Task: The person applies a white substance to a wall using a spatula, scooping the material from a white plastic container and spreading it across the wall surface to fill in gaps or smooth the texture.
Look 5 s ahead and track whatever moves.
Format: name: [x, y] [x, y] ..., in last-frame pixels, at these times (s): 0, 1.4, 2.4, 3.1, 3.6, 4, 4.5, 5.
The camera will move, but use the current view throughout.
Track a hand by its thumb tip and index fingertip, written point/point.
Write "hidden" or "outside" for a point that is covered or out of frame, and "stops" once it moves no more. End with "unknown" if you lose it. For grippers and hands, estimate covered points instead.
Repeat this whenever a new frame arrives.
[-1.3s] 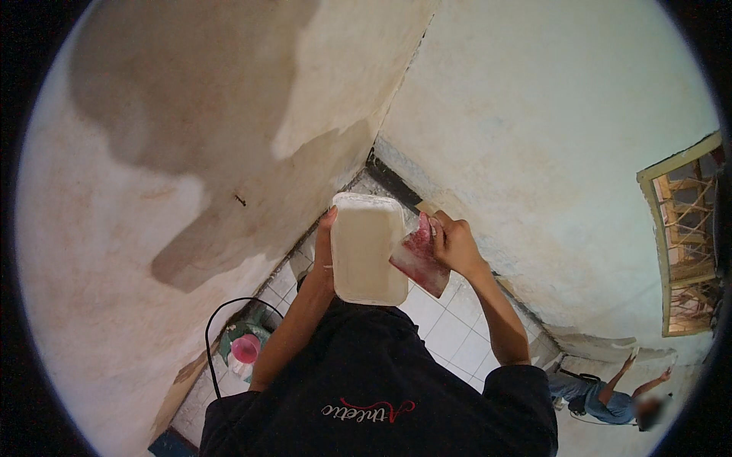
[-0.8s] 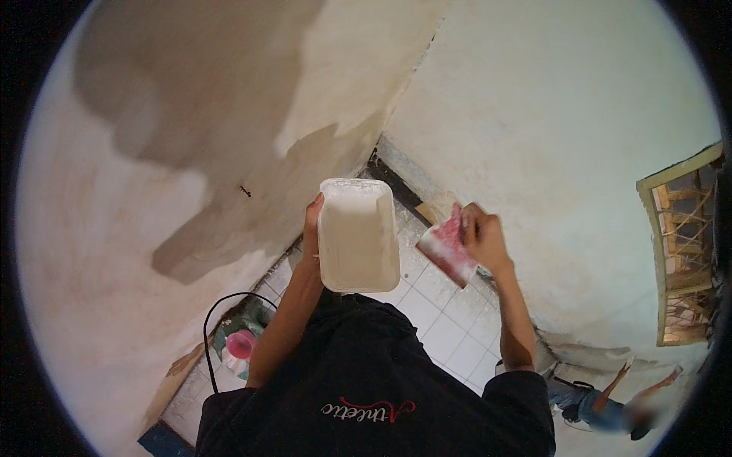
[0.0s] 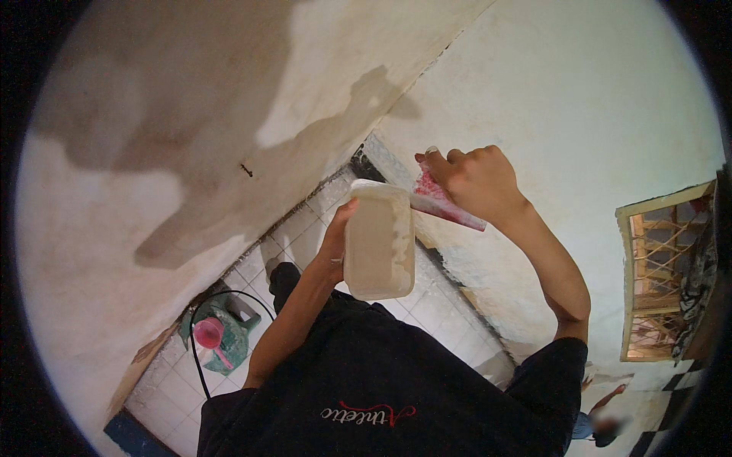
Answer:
white plastic container: [380, 241] [388, 239] [389, 245] [379, 230] [369, 223] [372, 230] [364, 229] [365, 227]
red plastic spatula: [438, 199] [420, 222] [408, 225] [400, 207] [392, 211] [418, 237] [392, 247] [400, 225]
left hand: [356, 198]/[386, 202] [366, 197]/[397, 203] [366, 209]/[396, 209] [339, 217]/[374, 201] [335, 218]/[369, 196] [339, 222]/[369, 197] [344, 229]/[361, 199] [326, 225]/[357, 204]
right hand: [442, 175]/[436, 156] [417, 209]/[419, 186] [402, 208]/[409, 193] [420, 212]/[408, 195] [414, 228]/[395, 206] [414, 233]/[405, 210] [393, 255]/[382, 227] [404, 211]/[408, 190]

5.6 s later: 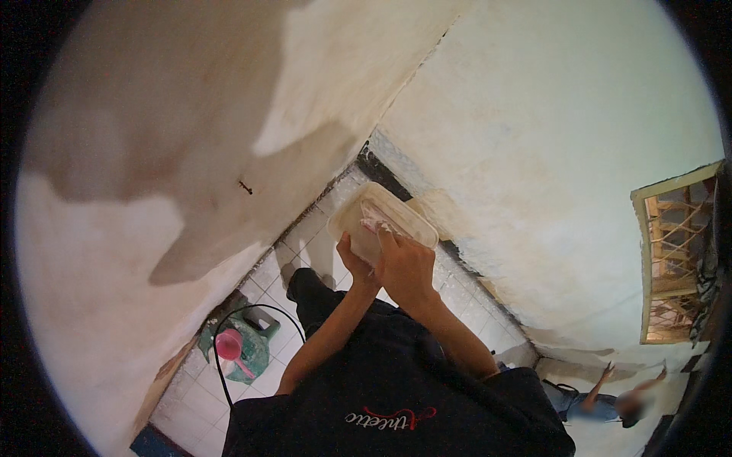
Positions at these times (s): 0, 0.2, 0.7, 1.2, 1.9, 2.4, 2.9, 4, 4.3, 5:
white plastic container: [377, 223] [373, 226] [372, 223] [363, 225] [368, 229] [370, 232] [376, 221] [381, 237] stops
red plastic spatula: [379, 221] [389, 220] [387, 210] [375, 213] [384, 209] [386, 211] [367, 227] [401, 216] [387, 224] [400, 216]
left hand: [343, 234]/[361, 217] [341, 233]/[364, 215] [343, 228]/[365, 212] [339, 234]/[352, 218] [344, 231]/[349, 214] [347, 230]/[351, 215] [353, 233]/[353, 215] stops
right hand: [384, 248]/[382, 225] [392, 242]/[392, 218] [388, 238]/[390, 212] [383, 238]/[376, 214] [393, 227]/[392, 212] [394, 228]/[390, 210] [383, 236]/[375, 220] [395, 208]/[406, 183] [391, 218]/[398, 193] [411, 211]/[410, 183]

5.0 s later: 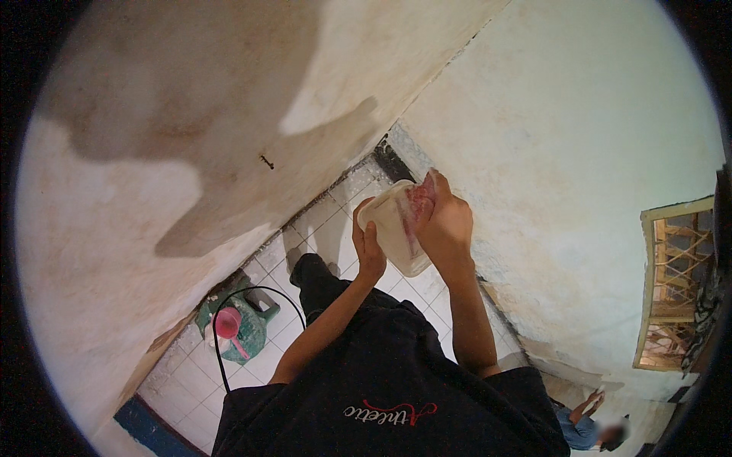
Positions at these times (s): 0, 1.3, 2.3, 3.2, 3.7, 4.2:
white plastic container: [396, 227] [390, 223] [399, 212] [394, 219] stops
red plastic spatula: [420, 207] [402, 207] [381, 221] [403, 219] [401, 217] [388, 219]
left hand: [370, 220]/[373, 202] [369, 221]/[372, 203] [370, 218]/[372, 202] [363, 216]/[371, 203] [352, 209]/[376, 201] [347, 208]/[370, 199]
right hand: [431, 203]/[433, 175] [407, 222]/[406, 208] [394, 227]/[387, 212] [407, 228]/[404, 213] [405, 222]/[404, 209] [395, 224]/[394, 210]

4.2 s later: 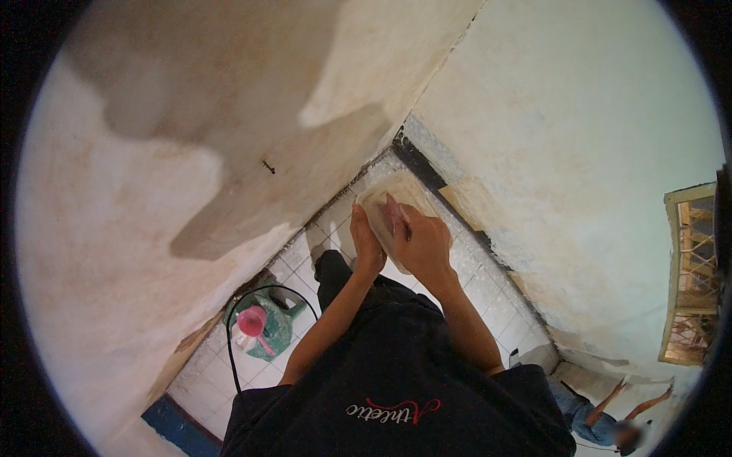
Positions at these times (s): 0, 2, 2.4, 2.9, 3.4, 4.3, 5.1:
white plastic container: [399, 211] [399, 216] [395, 223] [397, 223] [397, 223] [396, 225] [396, 235]
red plastic spatula: [392, 215] [388, 222] [417, 214] [418, 211] [425, 208] [407, 217] [407, 229]
left hand: [353, 205]/[378, 194] [348, 215]/[372, 205] [355, 207]/[378, 197] [357, 208]/[379, 195] [353, 210]/[376, 195] [358, 212]/[379, 202] [359, 217]/[379, 209]
right hand: [399, 219]/[399, 205] [397, 226]/[397, 221] [427, 217]/[429, 213] [423, 212]/[427, 210] [432, 207]/[435, 202] [413, 216]/[416, 214] [416, 229]/[419, 227]

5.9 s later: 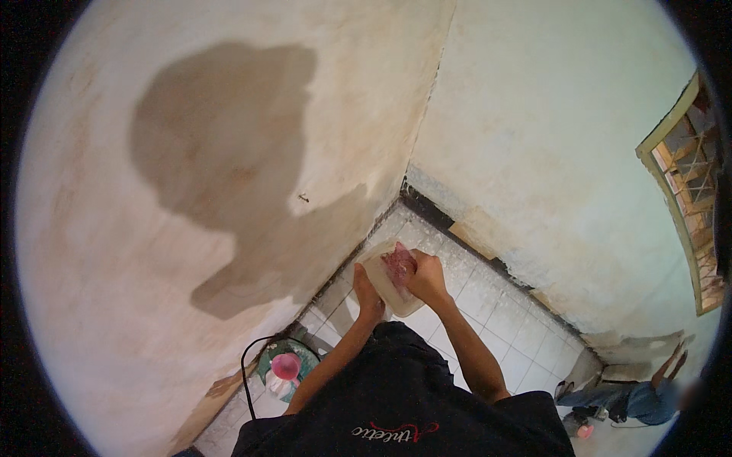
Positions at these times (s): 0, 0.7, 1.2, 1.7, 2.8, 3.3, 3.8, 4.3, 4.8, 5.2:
white plastic container: [391, 278] [380, 295] [385, 294] [385, 291] [338, 288] [336, 298] [323, 321] [321, 323] stops
red plastic spatula: [398, 266] [380, 288] [387, 287] [389, 287] [346, 197] [338, 140] [334, 208] [348, 159] [324, 161] [366, 186]
left hand: [359, 263]/[375, 256] [342, 283]/[363, 273] [348, 281]/[366, 273] [347, 279]/[367, 271] [299, 285]/[314, 275] [298, 299]/[312, 286] [285, 324]/[299, 308] [284, 327]/[299, 310] [277, 328]/[292, 311] [278, 328]/[294, 310]
right hand: [401, 265]/[401, 262] [390, 287]/[390, 282] [395, 283]/[396, 279] [399, 283]/[395, 278] [352, 189]/[347, 186] [358, 131]/[349, 128] [343, 199]/[339, 204] [365, 157]/[358, 150] [339, 149]/[333, 153] [372, 180]/[368, 177]

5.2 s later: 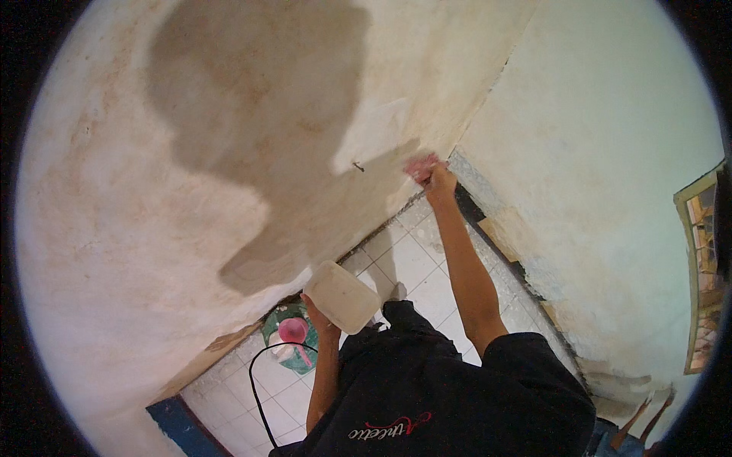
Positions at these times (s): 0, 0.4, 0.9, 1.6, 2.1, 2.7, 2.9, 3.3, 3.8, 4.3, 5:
white plastic container: [342, 297] [337, 300] [341, 294] [341, 289] [330, 302] [332, 309] [327, 314] [331, 312] [330, 310] [338, 301] [328, 300]
red plastic spatula: [420, 167] [390, 150] [425, 138] [432, 76] [394, 117] [430, 114] [416, 162] [418, 96] [411, 168] [428, 89] [403, 147]
left hand: [302, 296]/[321, 279] [298, 302]/[315, 285] [302, 292]/[319, 275] [301, 287]/[320, 270] [292, 304]/[309, 286] [292, 310]/[309, 291] [289, 316]/[306, 298] [294, 317]/[310, 298] [293, 310]/[309, 293] [298, 302]/[315, 285] [291, 301]/[307, 286]
right hand: [427, 162]/[423, 157] [407, 138]/[400, 140] [443, 139]/[437, 132] [465, 73]/[452, 70] [409, 102]/[399, 106] [454, 113]/[444, 110] [427, 148]/[421, 151] [442, 90]/[431, 88] [418, 160]/[414, 160] [452, 80]/[441, 78] [411, 136]/[406, 139]

